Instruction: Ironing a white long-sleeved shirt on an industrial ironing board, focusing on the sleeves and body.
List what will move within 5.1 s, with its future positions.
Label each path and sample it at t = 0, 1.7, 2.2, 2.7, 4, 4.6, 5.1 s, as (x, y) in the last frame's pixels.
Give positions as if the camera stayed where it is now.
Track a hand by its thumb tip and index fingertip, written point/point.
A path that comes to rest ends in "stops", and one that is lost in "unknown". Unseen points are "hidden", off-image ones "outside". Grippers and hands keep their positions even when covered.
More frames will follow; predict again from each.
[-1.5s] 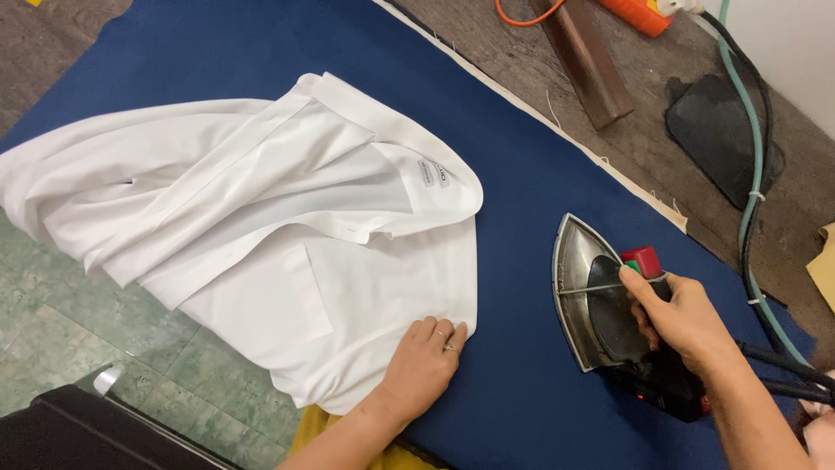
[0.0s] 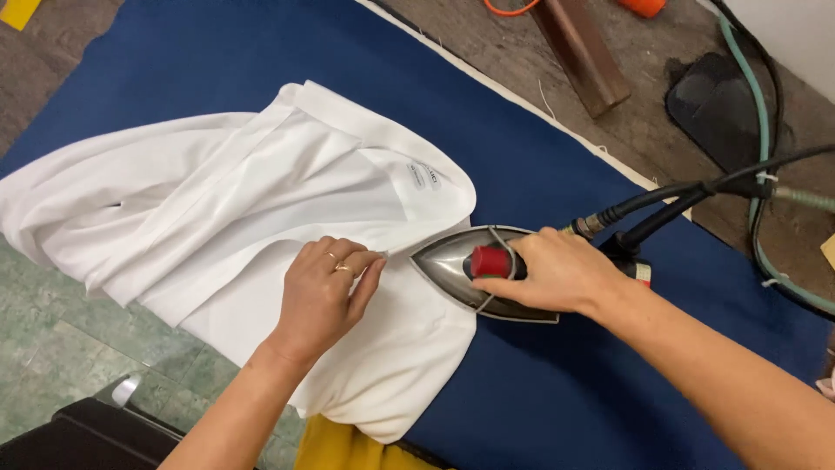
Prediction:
white long-sleeved shirt: (261, 248) (133, 254) outside (236, 162) (305, 192) (318, 139) (359, 139)
steam iron with black handle: (515, 274) (705, 292) stops
left hand: (379, 262)/(374, 261) outside unknown
right hand: (479, 278)/(516, 278) (280, 414)/(287, 416) outside (604, 354)/(622, 349) (608, 426)/(592, 404) (610, 409)/(605, 385) (662, 361)/(662, 343)

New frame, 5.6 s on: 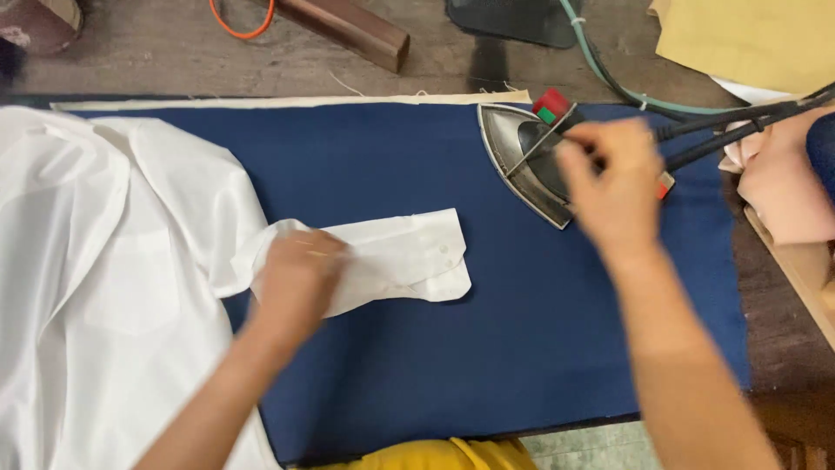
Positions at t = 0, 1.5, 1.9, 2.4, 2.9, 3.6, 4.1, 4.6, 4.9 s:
white long-sleeved shirt: (157, 268) (158, 262) (148, 266) (132, 264) (134, 274) (129, 280) (129, 282) (129, 286) (113, 302)
steam iron with black handle: (561, 163) (570, 266) (537, 294) (497, 174) (512, 224) (516, 259) (560, 120) (554, 105) (554, 105)
left hand: (328, 273)/(334, 267) (424, 282)/(422, 286) (433, 272)/(424, 282) (394, 165)/(384, 158) (367, 211)/(366, 206) (371, 218)/(367, 216) (383, 243)/(368, 211) (399, 242)/(401, 230) (414, 302)/(427, 282)
right hand: (560, 151)/(565, 138) (523, 270)/(558, 279) (491, 314)/(532, 308) (448, 170)/(491, 175) (462, 237)/(501, 230) (463, 273)/(495, 269) (532, 62)/(567, 98) (505, 94)/(524, 84) (457, 199)/(459, 205)

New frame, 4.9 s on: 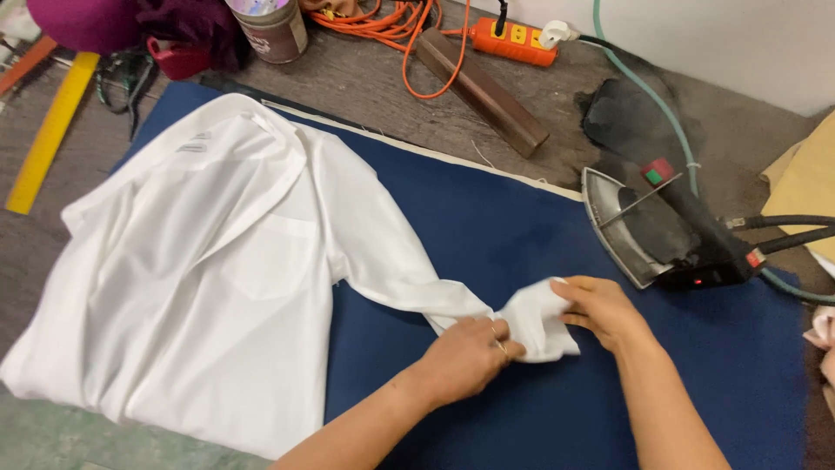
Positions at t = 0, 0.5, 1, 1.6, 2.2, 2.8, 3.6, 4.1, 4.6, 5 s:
white long-sleeved shirt: (254, 268) (280, 264) (315, 253) (351, 282) (376, 276) (362, 307) (341, 298) (336, 296) (330, 305) (346, 296)
left hand: (503, 362)/(520, 348) (275, 134)/(267, 166) (267, 118)/(264, 123) (203, 142)/(193, 144) (317, 205)/(305, 179) (387, 257)/(394, 233) (374, 217)/(389, 196) (384, 362)/(403, 338) (384, 242)/(385, 242) (372, 213)/(366, 202)
right hand: (556, 283)/(554, 288) (684, 378)/(664, 384) (663, 352)/(660, 353) (780, 440)/(778, 442) (734, 418)/(724, 417) (733, 415)/(741, 408) (643, 368)/(665, 341) (596, 382)/(626, 349) (645, 362)/(645, 343) (644, 371)/(651, 370)

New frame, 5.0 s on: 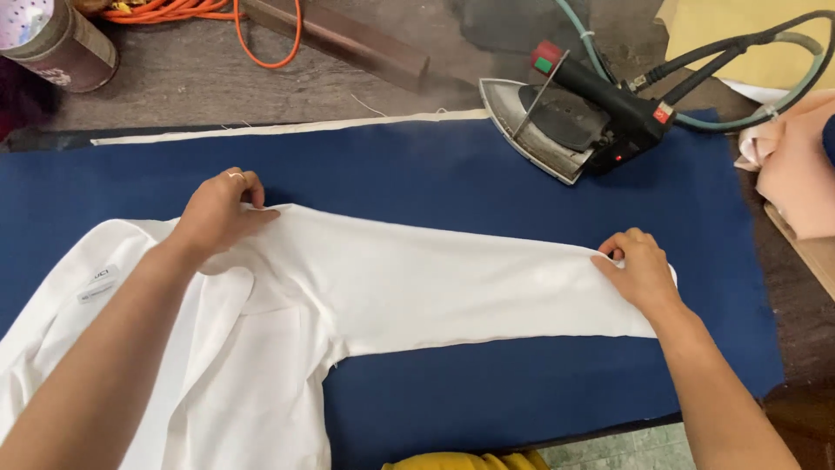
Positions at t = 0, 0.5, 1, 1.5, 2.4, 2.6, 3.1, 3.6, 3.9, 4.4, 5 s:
white long-sleeved shirt: (267, 320) (275, 321) (275, 320) (258, 336) stops
left hand: (270, 217)/(257, 208) (269, 216)/(259, 208) (314, 253)/(316, 242) (402, 334)/(392, 276) (293, 225)/(290, 203) (383, 292)/(382, 243) (284, 236)/(261, 194) (250, 237)/(224, 217) (247, 232)/(220, 211) (324, 260)/(315, 213) (377, 279)/(356, 233)
right hand: (597, 262)/(603, 258) (611, 263)/(616, 257) (524, 339)/(523, 325) (531, 295)/(545, 254) (522, 284)/(539, 242) (511, 289)/(522, 245) (520, 287)/(533, 245) (522, 286)/(535, 244) (521, 285)/(536, 244) (507, 288)/(519, 245) (577, 213)/(613, 165)

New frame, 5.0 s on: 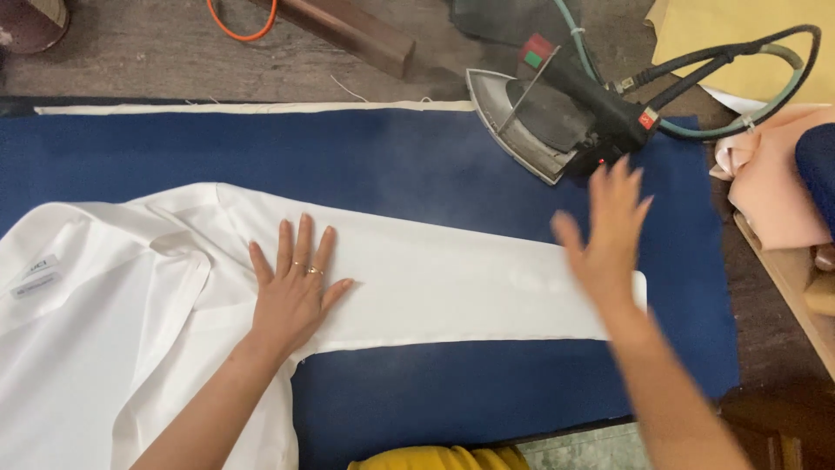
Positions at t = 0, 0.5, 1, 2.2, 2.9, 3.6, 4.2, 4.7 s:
white long-sleeved shirt: (228, 320) (228, 320) (212, 337) (222, 343) (226, 342) (234, 326) (233, 333) (226, 318)
steam iron with black handle: (558, 115) (556, 117) (521, 282) (353, 300) (317, 272) (521, 293) (384, 323) (509, 143)
left hand: (351, 278)/(330, 228) (170, 234)/(140, 206) (213, 220)/(153, 186) (171, 218)/(158, 211) (169, 215)/(152, 217) (168, 215)/(151, 219) (174, 214)/(157, 202) (153, 211)/(150, 214)
right hand: (557, 217)/(595, 170) (532, 59)/(544, 93) (495, 255)/(534, 278) (294, 321)/(355, 312) (243, 267)/(313, 272) (474, 298)/(532, 302) (324, 353)/(385, 325) (476, 85)/(503, 122)

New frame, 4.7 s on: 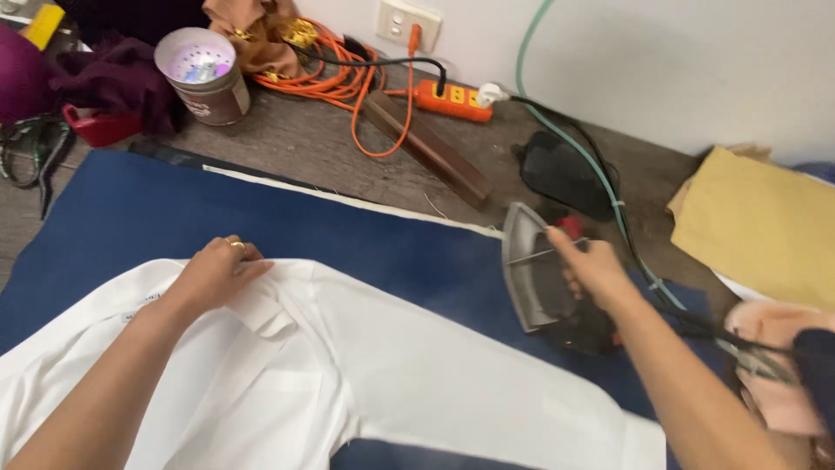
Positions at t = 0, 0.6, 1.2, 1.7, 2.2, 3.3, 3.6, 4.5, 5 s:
white long-sleeved shirt: (280, 372) (265, 402) (265, 395) (168, 345) (164, 190) (295, 329) stops
steam iron with black handle: (564, 281) (571, 214) (582, 235) (582, 235) (582, 235) (582, 235) (582, 235) (577, 212) (590, 228)
left hand: (268, 265)/(260, 266) (257, 277)/(256, 278) (223, 306)/(224, 292) unknown
right hand: (547, 233)/(560, 263) (566, 172)/(579, 199) (618, 415)/(611, 407) (564, 360)/(572, 353) (762, 314)/(769, 307) (486, 417)/(493, 379) (572, 423)/(588, 388) (571, 173)/(573, 192) (586, 189)/(601, 201)

